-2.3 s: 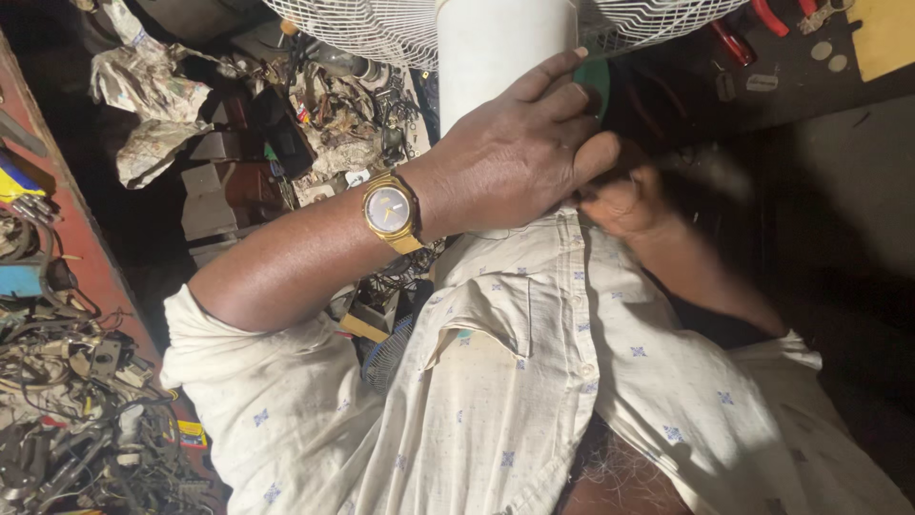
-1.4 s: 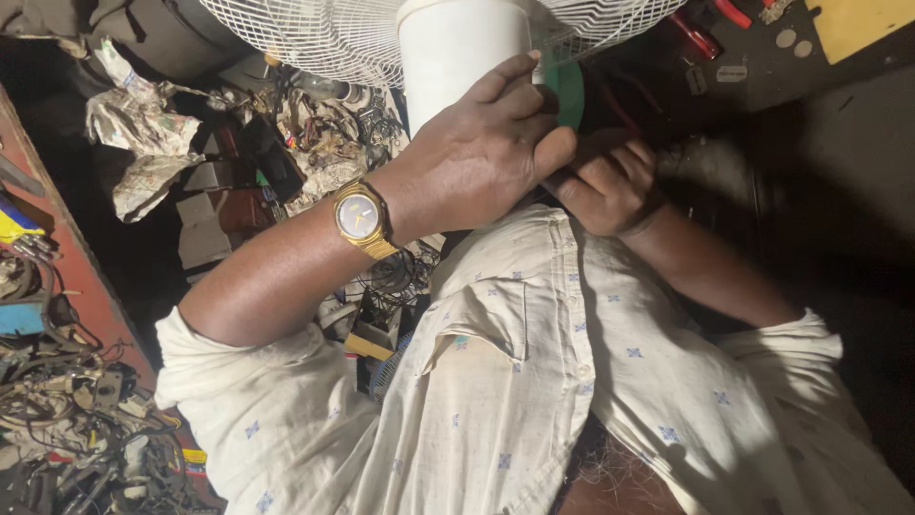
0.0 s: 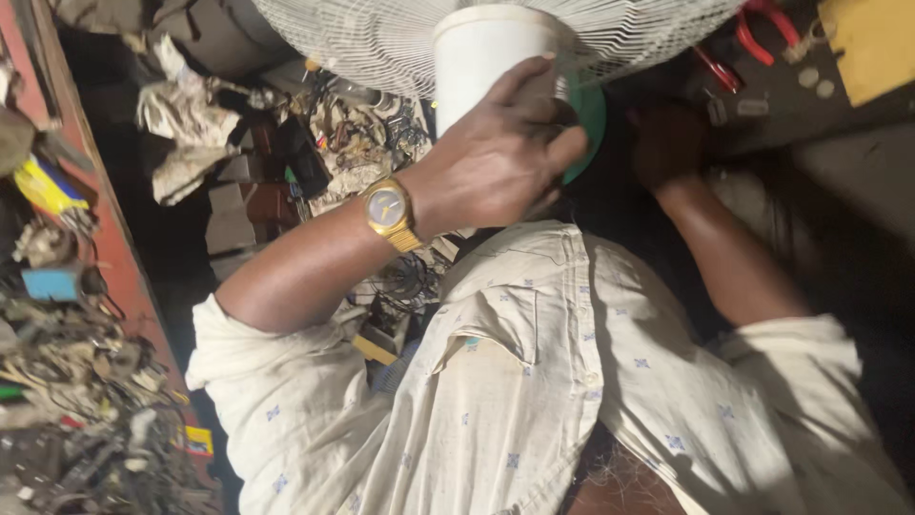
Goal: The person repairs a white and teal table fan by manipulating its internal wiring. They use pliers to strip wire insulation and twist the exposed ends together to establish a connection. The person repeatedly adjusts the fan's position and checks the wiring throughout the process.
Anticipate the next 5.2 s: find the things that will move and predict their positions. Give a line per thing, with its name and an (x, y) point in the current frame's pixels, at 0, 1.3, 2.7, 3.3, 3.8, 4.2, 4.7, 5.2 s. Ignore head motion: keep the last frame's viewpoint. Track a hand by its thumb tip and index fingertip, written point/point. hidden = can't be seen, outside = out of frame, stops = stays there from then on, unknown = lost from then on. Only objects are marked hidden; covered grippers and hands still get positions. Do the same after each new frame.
white and teal table fan: (493, 64) (470, 73) (463, 73) (470, 72) (460, 73) (457, 58) (456, 48) (457, 44)
large red-handled combination pliers: hidden (632, 223) (632, 230) (626, 210) (627, 199) (623, 197) (622, 202) (605, 207)
left hand: (558, 188)/(571, 148) (557, 158)/(560, 147) (544, 162)/(542, 152) (554, 156)/(552, 144) (554, 134)/(550, 126) (549, 140)/(555, 126) (547, 157)/(544, 144) (547, 156)/(550, 131)
right hand: (634, 118)/(646, 112) (628, 260)/(642, 221) (650, 266)/(634, 249) (613, 228)/(630, 204) (626, 213)/(637, 195) (614, 218)/(634, 198) (609, 233)/(648, 209) (642, 223)/(639, 243)

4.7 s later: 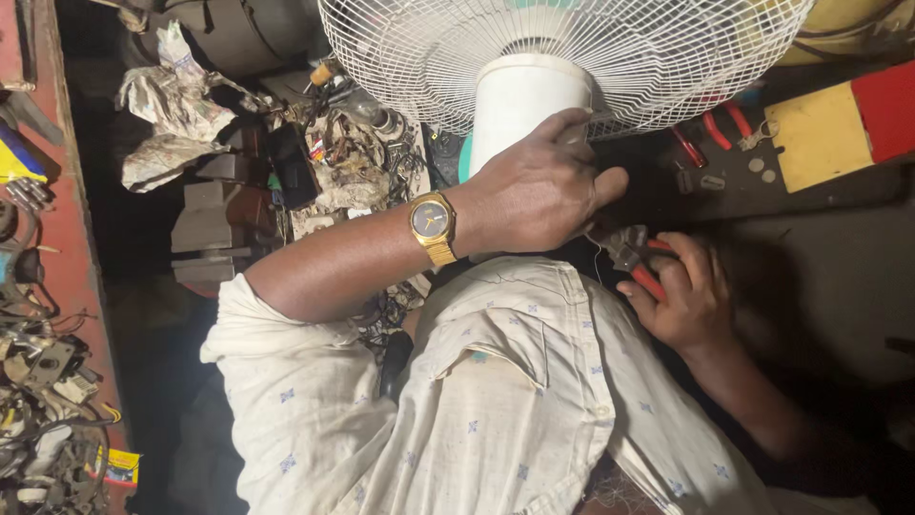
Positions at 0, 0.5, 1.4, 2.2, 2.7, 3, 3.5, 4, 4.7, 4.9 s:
large red-handled combination pliers: (632, 253) (613, 256) (629, 229) (644, 240) (643, 237) (644, 239) (627, 258) (610, 262) (618, 270) (647, 285)
long thin wire: (596, 257) (589, 250) (577, 236) (565, 238) (574, 239) (573, 237) hidden hidden hidden hidden
left hand: (593, 204)/(593, 192) (593, 203)/(600, 182) (591, 200)/(596, 171) (584, 187)/(600, 169) (590, 189)/(604, 169) (590, 190)/(606, 168) (592, 198)/(596, 177) (582, 200)/(589, 188) (578, 208)/(608, 129) (550, 242)/(548, 119)
right hand: (617, 280)/(654, 263) (646, 275)/(638, 292) (617, 250)/(638, 230) (664, 261)/(673, 252) (669, 251)/(678, 250) (644, 249)/(677, 251) (615, 291)/(622, 286) (635, 288)/(622, 306) (624, 305)/(606, 291) (659, 318)/(637, 294)

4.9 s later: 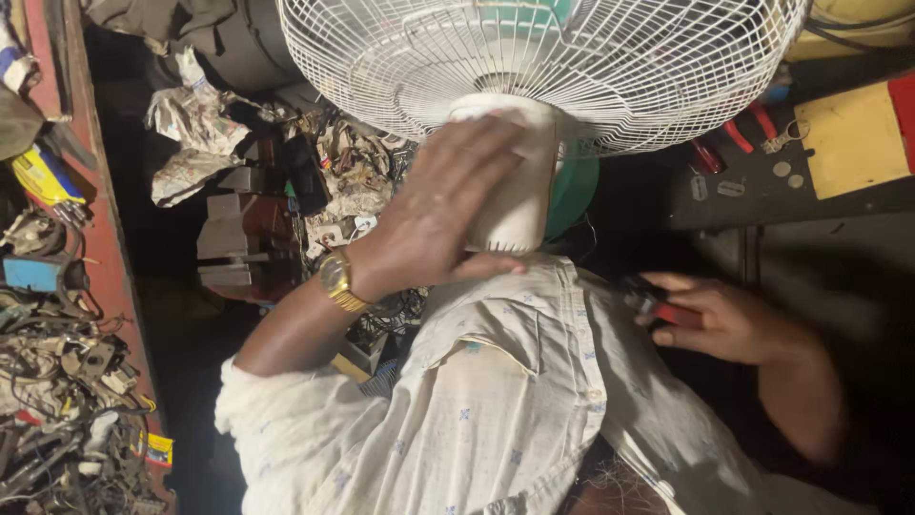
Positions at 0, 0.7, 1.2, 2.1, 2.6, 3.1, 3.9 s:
white and teal table fan: (508, 136) (493, 131) (505, 129) (478, 151) (471, 228) (493, 257) (513, 268)
large red-handled combination pliers: (650, 305) (700, 263) (684, 250) (735, 289) (718, 274) (700, 258) (696, 282)
long thin wire: hidden (568, 229) (568, 229) (568, 229) hidden hidden (505, 287)
left hand: (528, 270)/(524, 147) (481, 258)/(468, 125) (484, 261)/(479, 127) (502, 289)/(522, 234) (512, 290)/(553, 249) (526, 278)/(550, 258) (550, 307)/(574, 285)
right hand: (661, 340)/(640, 313) (698, 299)/(695, 290) (680, 283)/(683, 259) (731, 260)/(747, 244) unknown

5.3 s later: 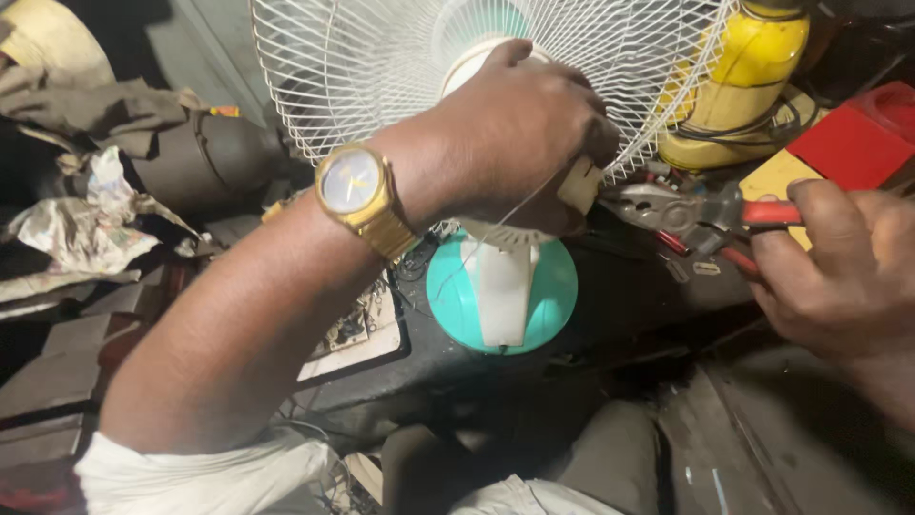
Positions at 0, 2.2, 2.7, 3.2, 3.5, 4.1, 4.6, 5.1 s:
white and teal table fan: (503, 143) (495, 213) (472, 171) stops
large red-handled combination pliers: (708, 222) (712, 258) (629, 295) (637, 304) stops
small red wire cutters: (678, 227) (678, 227) (678, 227) (678, 227) (661, 238) (684, 229) (673, 264) (613, 277)
long thin wire: (529, 197) (484, 208) (582, 232) (673, 376) (623, 364) (595, 361) (599, 366) (602, 383)
left hand: (563, 221)/(592, 161) (553, 216)/(546, 164) (637, 186)/(634, 156) (655, 302)/(648, 266) (606, 319)/(620, 290) (582, 329)/(597, 299) (584, 326)/(596, 294) (586, 345)/(596, 305)
right hand: (745, 238)/(784, 228) (745, 303)/(749, 288) (646, 294)/(663, 279) (672, 254)/(677, 225) (671, 259)/(680, 230) (691, 248)/(697, 228) (690, 275)/(655, 250) (608, 279)/(613, 241)

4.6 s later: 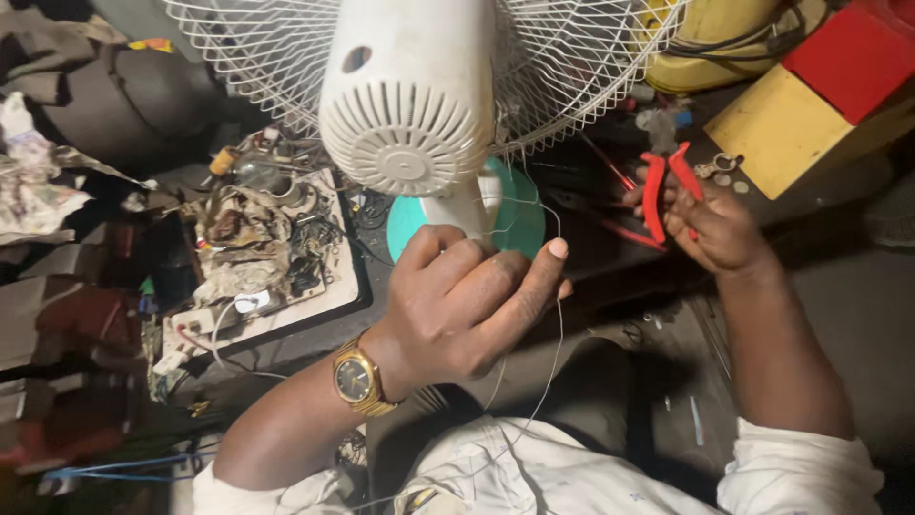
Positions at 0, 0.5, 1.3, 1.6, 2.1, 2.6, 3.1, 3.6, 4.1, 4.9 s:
small red wire cutters: (666, 179) (470, 357) hidden hidden (244, 428) (311, 366) (351, 343) (543, 207) (593, 276) (593, 276)
long thin wire: (560, 332) (562, 354) (584, 363) (582, 362) (578, 370) (582, 365) (531, 391) (562, 364) (554, 362) (541, 305)
left hand: (548, 279)/(560, 247) (547, 306)/(557, 267) (570, 310)/(570, 268) (567, 308)/(568, 269) (563, 316)/(559, 277) (569, 312)/(563, 271) (548, 282)/(544, 240) (521, 288)/(552, 242) (515, 292)/(548, 233) (494, 192)/(468, 67)
right hand: (684, 192)/(647, 161) (589, 204)/(597, 158) (565, 142)/(593, 89) (550, 139)/(583, 91) (503, 176)/(545, 117) (496, 190)/(554, 103) (536, 232)/(552, 107) (585, 170)/(629, 110) (605, 154)/(622, 120) (599, 123)/(609, 113)

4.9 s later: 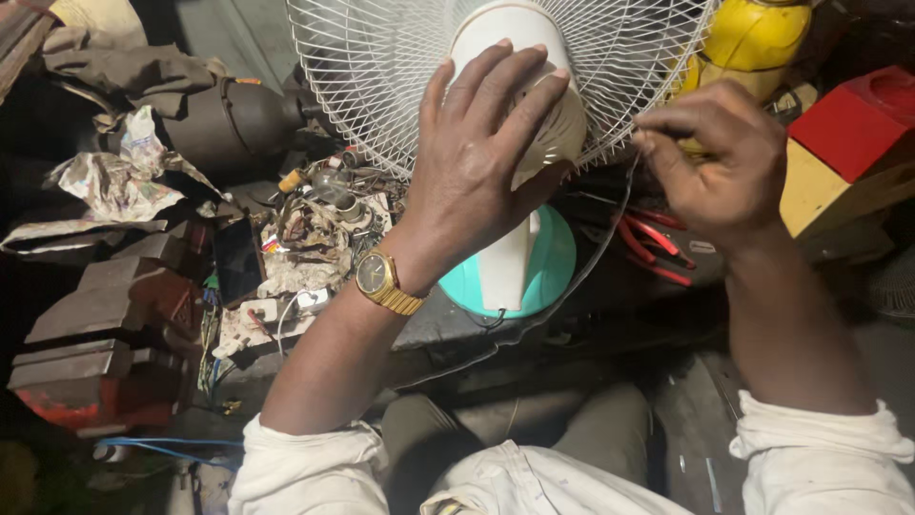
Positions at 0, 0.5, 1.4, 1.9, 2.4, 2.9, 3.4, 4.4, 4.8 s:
white and teal table fan: (512, 97) (515, 99) (516, 90) (516, 90) (535, 92) (533, 102) (549, 92) (558, 82) (562, 87)
long thin wire: (586, 272) (588, 279) (591, 294) (534, 284) (551, 188) (552, 251) (568, 256) (562, 242) (548, 240)
left hand: (561, 171)/(564, 73) (565, 180)/(566, 76) (575, 232)/(551, 139) (534, 282)/(540, 272) (507, 96)/(504, 84) (552, 88)/(549, 74) (559, 97)/(560, 72) (593, 126)/(565, 66) (584, 123)/(560, 68)
right hand: (636, 133)/(644, 125) (637, 128)/(641, 126) (658, 182)/(674, 183) (587, 277)/(591, 253) (607, 159)/(623, 135) (622, 151)/(626, 140) (614, 148)/(630, 146) (621, 151)/(628, 138) (612, 162)/(620, 142)

